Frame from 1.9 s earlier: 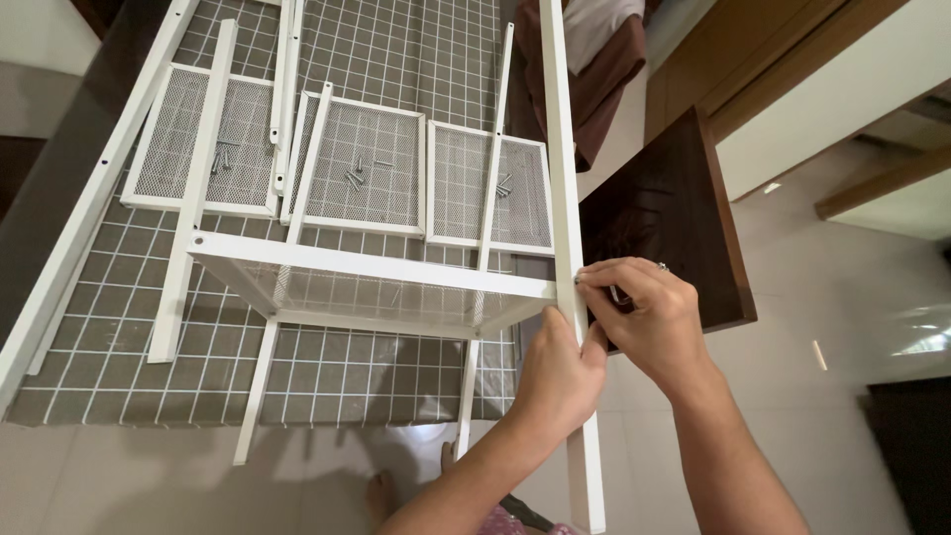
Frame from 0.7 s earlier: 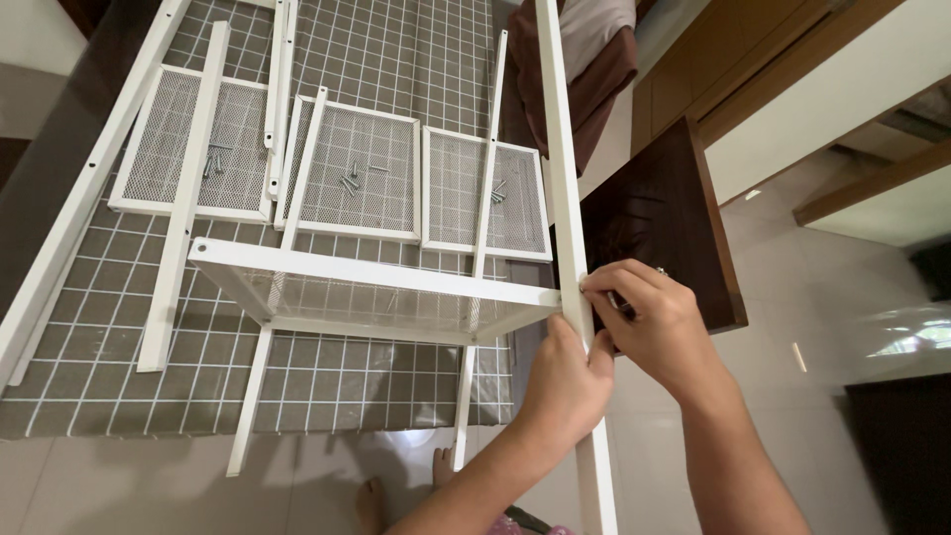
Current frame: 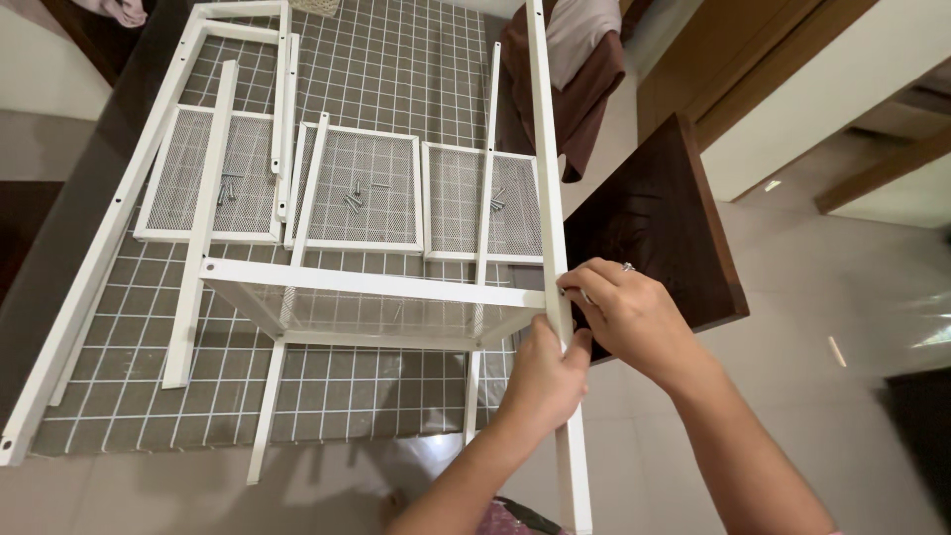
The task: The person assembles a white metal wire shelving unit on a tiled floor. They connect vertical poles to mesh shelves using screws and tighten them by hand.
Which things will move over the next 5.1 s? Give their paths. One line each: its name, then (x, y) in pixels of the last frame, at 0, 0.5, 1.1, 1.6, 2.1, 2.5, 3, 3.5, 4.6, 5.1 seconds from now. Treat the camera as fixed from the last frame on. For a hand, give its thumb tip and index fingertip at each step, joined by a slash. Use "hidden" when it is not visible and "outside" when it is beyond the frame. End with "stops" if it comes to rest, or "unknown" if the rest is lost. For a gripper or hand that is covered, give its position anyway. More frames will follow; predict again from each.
white metal pole: (548, 201) (555, 193) (562, 187) (560, 192) (571, 197) (568, 197) (569, 196) (567, 196) stops
white mesh shelf with attached legs: (377, 309) (386, 312) (405, 314) (405, 320) (412, 324) (407, 324) stops
small metal hex key: hidden hidden hidden hidden hidden (605, 269) (581, 292) (578, 295) hidden hidden
right hand: (572, 296)/(569, 283) (577, 303)/(582, 293) (558, 294)/(584, 291) (560, 296)/(577, 294) (559, 310)/(570, 291) (634, 294)/(599, 256) (618, 301)/(594, 288) (605, 312)/(596, 299) (557, 253)/(561, 248) (567, 351)/(577, 337)

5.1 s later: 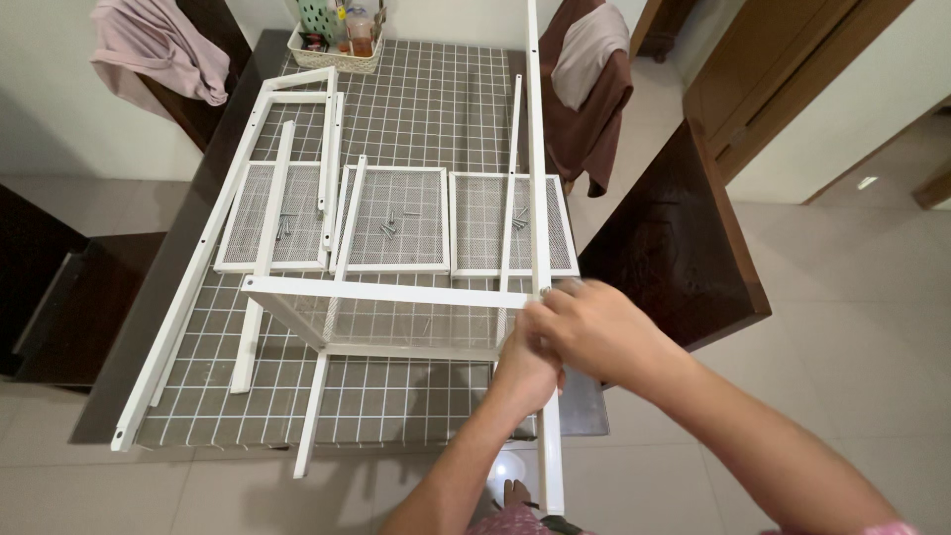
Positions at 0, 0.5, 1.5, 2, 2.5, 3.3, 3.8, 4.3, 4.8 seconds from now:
white mesh shelf with attached legs: (401, 320) (400, 321) (400, 317) (398, 318) (395, 320) (385, 321) (390, 314) (390, 306) (377, 303)
small metal hex key: hidden (560, 287) (552, 281) (548, 279) (556, 298) (544, 303) (547, 304) (547, 302) hidden
silver screw: (543, 292) (542, 292) (540, 294) (540, 295) (540, 300) (530, 300) (532, 300) (531, 298) (518, 283)
left hand: (563, 336)/(558, 334) (563, 332)/(548, 325) (559, 337)/(552, 344) (557, 337)/(545, 327) (556, 340)/(544, 328) (544, 337)/(535, 330) (542, 339)/(535, 328) (538, 338)/(533, 328) (531, 334)/(524, 321)
right hand: (541, 338)/(548, 324) (578, 281)/(590, 286) (534, 339)/(545, 332) (550, 252)/(572, 267) (572, 293)/(598, 314) (558, 307)/(580, 330) (558, 307)/(579, 336) (561, 302)/(575, 328) (591, 269)/(590, 293)

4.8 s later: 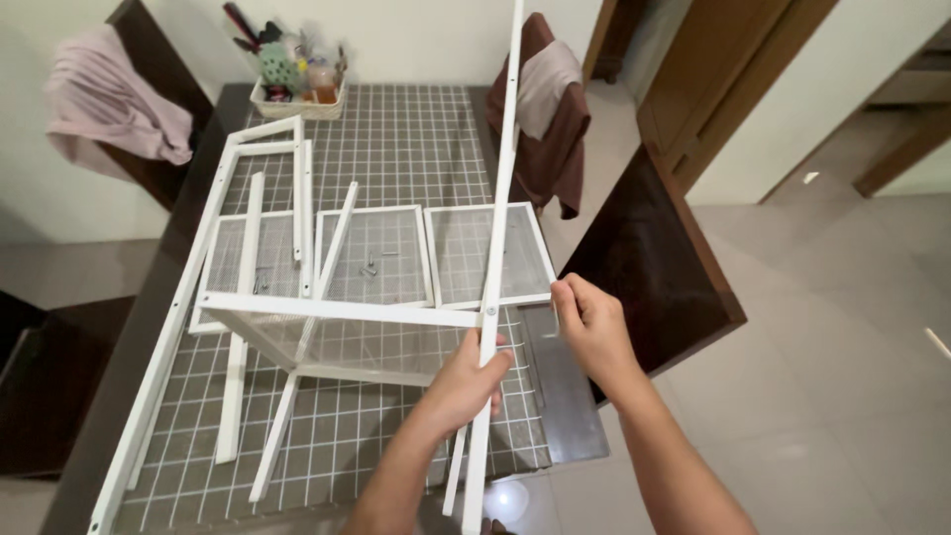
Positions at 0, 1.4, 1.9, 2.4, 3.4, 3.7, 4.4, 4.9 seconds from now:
white metal pole: (499, 220) (485, 199) stops
white metal pole: (244, 294) (244, 294) (244, 294) (242, 302) (164, 245) (123, 216) (131, 198) (117, 209)
left hand: (508, 354)/(501, 342) (423, 419)/(425, 394) (269, 409)/(263, 394) (241, 394)/(227, 381) (156, 357)/(147, 351) (96, 351)/(83, 341) (114, 348)/(104, 340) (133, 386)/(117, 377)
right hand: (556, 285)/(559, 307) (460, 457)/(462, 451) (291, 435)/(298, 429) (258, 438)/(291, 424) (210, 399)/(215, 396) (208, 443)/(206, 439) (292, 439)/(293, 429) (488, 411)/(491, 415)

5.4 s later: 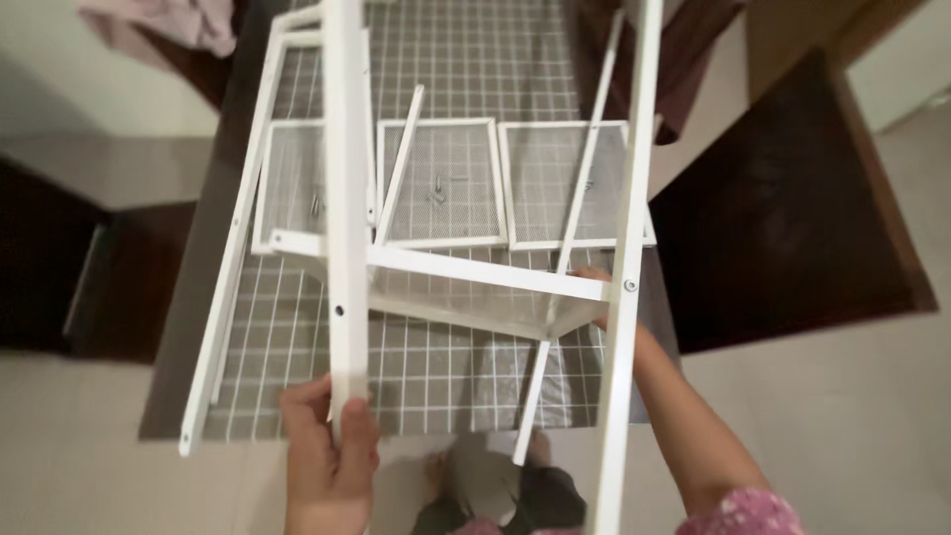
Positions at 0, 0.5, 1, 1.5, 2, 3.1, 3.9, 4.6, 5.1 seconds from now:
white metal pole: (346, 186) (396, 206) (381, 186) (282, 121) (303, 109) (356, 102) (317, 125) stops
silver screw: hidden hidden hidden hidden (669, 346) (266, 170) (239, 210) (225, 204) (240, 201)
left hand: (359, 402)/(338, 383) (429, 432)/(405, 407) (428, 408)/(411, 395) (240, 357)/(224, 335) (214, 303)/(211, 285) (199, 282)/(248, 279) (236, 300)/(258, 303) (243, 298)/(259, 302) (248, 294)/(266, 297)
right hand: (565, 295)/(567, 278) (494, 297)/(478, 291) (506, 277)/(498, 269) (714, 279)/(718, 282) (658, 367)/(665, 360) (277, 164)/(290, 154) (246, 194)/(257, 182) (220, 203)/(230, 190) (238, 205)/(249, 180)

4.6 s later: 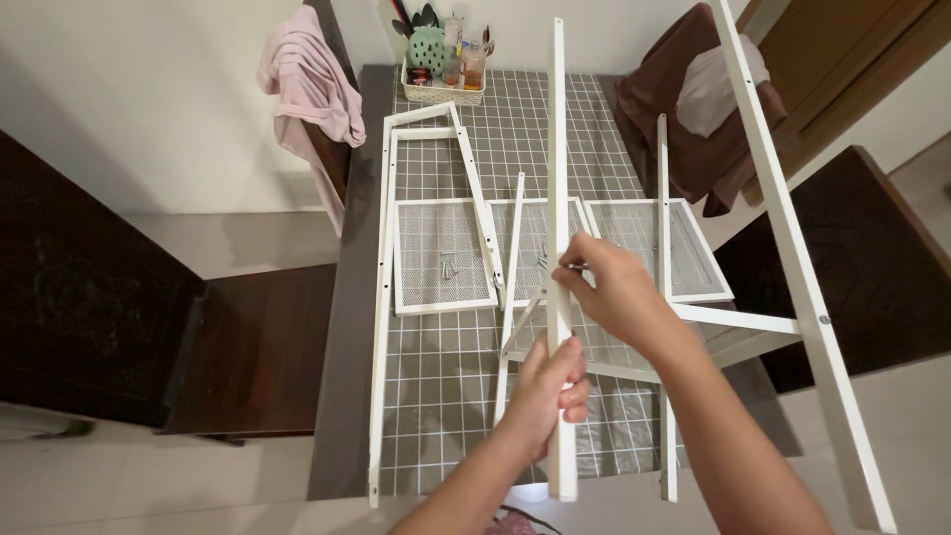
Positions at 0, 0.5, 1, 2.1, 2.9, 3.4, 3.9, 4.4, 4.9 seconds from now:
white metal pole: (557, 213) (555, 214) (549, 215) (548, 216) (542, 217) (539, 221) (534, 223) (538, 220) (548, 217)
left hand: (574, 341)/(570, 347) (581, 337)/(577, 342) (577, 333)/(575, 342) (578, 334)/(576, 342) (574, 331)/(573, 336) (581, 333)/(579, 334) (584, 334)/(582, 332) (576, 337)/(574, 341) (562, 338)/(563, 341)

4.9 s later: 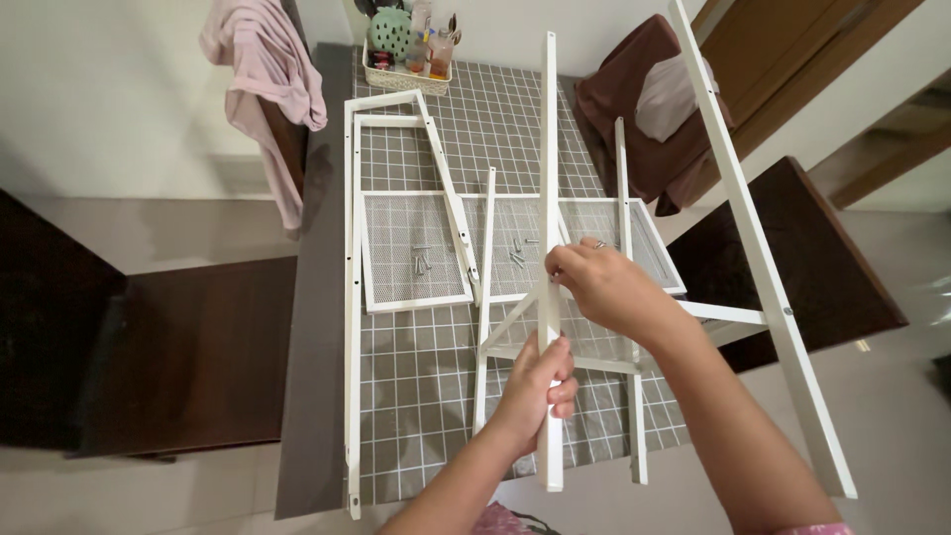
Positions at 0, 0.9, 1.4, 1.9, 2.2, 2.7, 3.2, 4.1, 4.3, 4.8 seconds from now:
right hand: (560, 279)/(556, 271) (541, 280)/(558, 275) (551, 262)/(560, 257) (572, 267)/(564, 261) (567, 268)/(567, 263) (566, 270)/(562, 265) (559, 276)/(560, 275) (515, 263)/(524, 258) (528, 242)/(537, 243) (546, 310)/(545, 302)

